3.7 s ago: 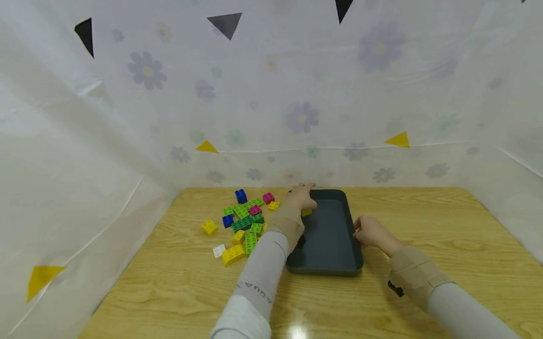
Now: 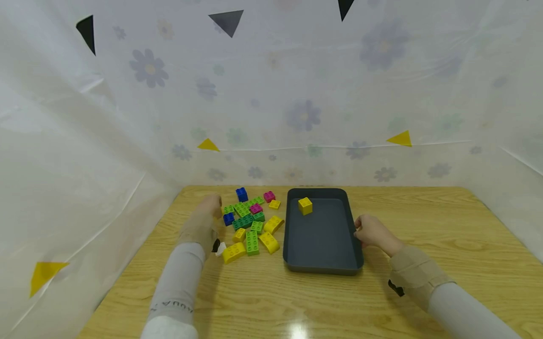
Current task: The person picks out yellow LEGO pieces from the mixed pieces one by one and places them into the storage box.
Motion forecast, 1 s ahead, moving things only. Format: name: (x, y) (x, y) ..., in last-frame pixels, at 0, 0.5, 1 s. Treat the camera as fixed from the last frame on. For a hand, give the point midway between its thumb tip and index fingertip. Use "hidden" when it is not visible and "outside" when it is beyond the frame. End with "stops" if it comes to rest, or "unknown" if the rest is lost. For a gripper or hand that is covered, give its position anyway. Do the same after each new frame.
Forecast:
yellow square brick: (231, 211) (246, 198) hidden
left hand: (224, 211) (248, 198) unknown

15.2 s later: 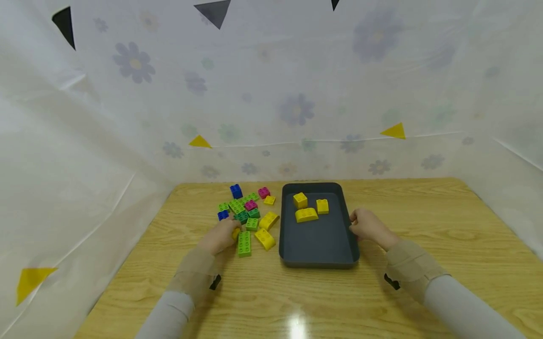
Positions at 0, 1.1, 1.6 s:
small yellow brick: (237, 232) (240, 217) hidden
left hand: (241, 235) (243, 217) unknown

